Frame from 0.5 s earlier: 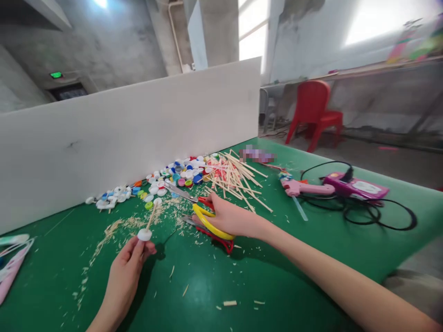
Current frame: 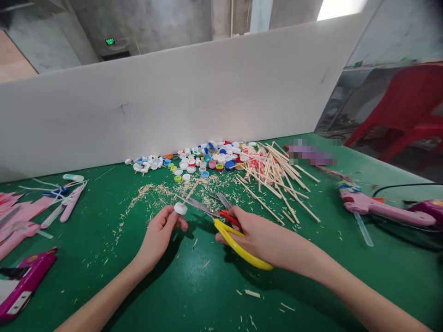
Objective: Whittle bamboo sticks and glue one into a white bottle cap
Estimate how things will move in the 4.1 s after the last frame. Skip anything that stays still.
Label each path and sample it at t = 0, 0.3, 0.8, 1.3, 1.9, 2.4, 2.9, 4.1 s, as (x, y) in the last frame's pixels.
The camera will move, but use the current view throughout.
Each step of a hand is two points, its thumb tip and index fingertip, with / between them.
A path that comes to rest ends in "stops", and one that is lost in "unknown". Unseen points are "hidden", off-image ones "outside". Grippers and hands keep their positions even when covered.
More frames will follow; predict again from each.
white bottle cap with bamboo stick: (181, 208) (183, 214) (180, 215) (182, 219) (182, 227) (184, 229) (186, 227) (185, 232)
scissors with red and yellow handles: (223, 224) (222, 231) (218, 228) (221, 236) (218, 241) (216, 238) (221, 237) (221, 242)
left hand: (179, 209)/(182, 214) (181, 215)/(183, 225) (176, 220)/(178, 232) (176, 224)/(182, 229) (174, 232)/(181, 243) (180, 228)/(180, 245) (185, 229)/(182, 242) (183, 232)/(183, 251)
right hand: (218, 232)/(232, 228) (215, 239)/(226, 237) (211, 246)/(221, 223) (209, 243)/(229, 245) (201, 244)/(223, 247) (201, 248)/(215, 235) (210, 238)/(225, 242) (209, 241)/(223, 240)

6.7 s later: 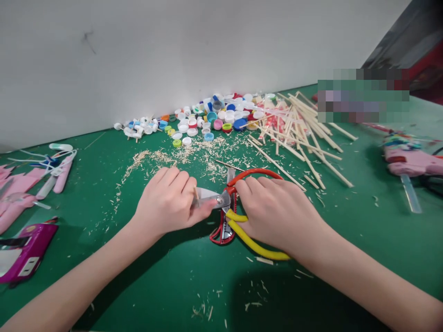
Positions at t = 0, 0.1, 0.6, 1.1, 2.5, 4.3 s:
white bottle cap with bamboo stick: hidden hidden hidden hidden (214, 157) (194, 165)
scissors with red and yellow handles: (235, 205) (235, 206) (234, 206) (237, 202) (253, 175) (279, 157)
left hand: (215, 202)/(188, 198) (218, 202)/(187, 198) (223, 199)/(190, 195) (227, 192)/(195, 189) (214, 168)/(193, 150) (201, 166)/(198, 164)
right hand: (235, 204)/(249, 201) (236, 204)/(248, 202) (237, 208)/(246, 202) (236, 204)/(249, 196) (230, 178)/(255, 185) (283, 158)/(303, 150)

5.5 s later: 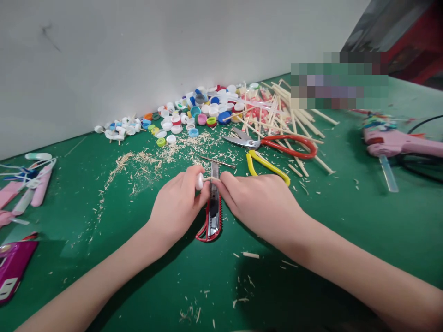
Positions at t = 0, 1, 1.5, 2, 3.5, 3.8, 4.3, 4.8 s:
white bottle cap with bamboo stick: (200, 182) (201, 189) (204, 196) (194, 174) (277, 203) (387, 187) (431, 149) (370, 152)
left hand: (205, 181)/(201, 174) (210, 200)/(206, 185) (218, 208)/(199, 193) (169, 197)/(164, 180) (191, 216)/(194, 196) (387, 215)/(365, 180) outside/(423, 143) (383, 159)/(363, 149)
right hand: (219, 182)/(235, 188) (210, 195)/(215, 192) (209, 195)/(216, 197) (199, 171)/(199, 172) (258, 180)/(254, 204) (393, 144)/(358, 195) outside (410, 155)/(420, 140)

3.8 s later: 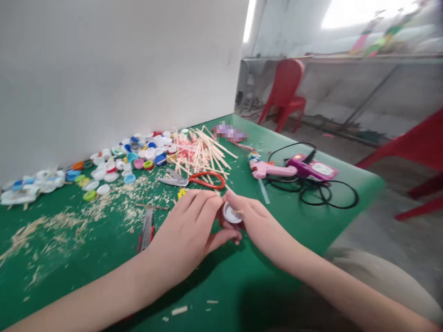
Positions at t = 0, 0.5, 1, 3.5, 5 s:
white bottle cap with bamboo stick: (233, 213) (260, 177) (244, 179) (227, 180) (227, 179)
pink hot glue gun: (269, 170) (269, 170) (263, 170) (272, 183) (270, 182)
left hand: (237, 233)/(225, 209) (265, 184)/(256, 174) (248, 184)/(241, 177) (228, 186)/(224, 180) (230, 186)/(224, 182)
right hand: (221, 189)/(227, 220) (302, 148)/(297, 154) (267, 175)/(269, 165) (258, 187)/(277, 207) (258, 189)/(278, 209)

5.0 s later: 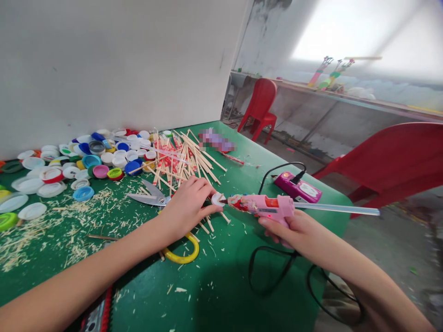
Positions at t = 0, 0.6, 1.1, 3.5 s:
right hand: (257, 217)/(273, 237) (257, 218)/(273, 236) (259, 215)/(278, 235) (257, 218)/(262, 230)

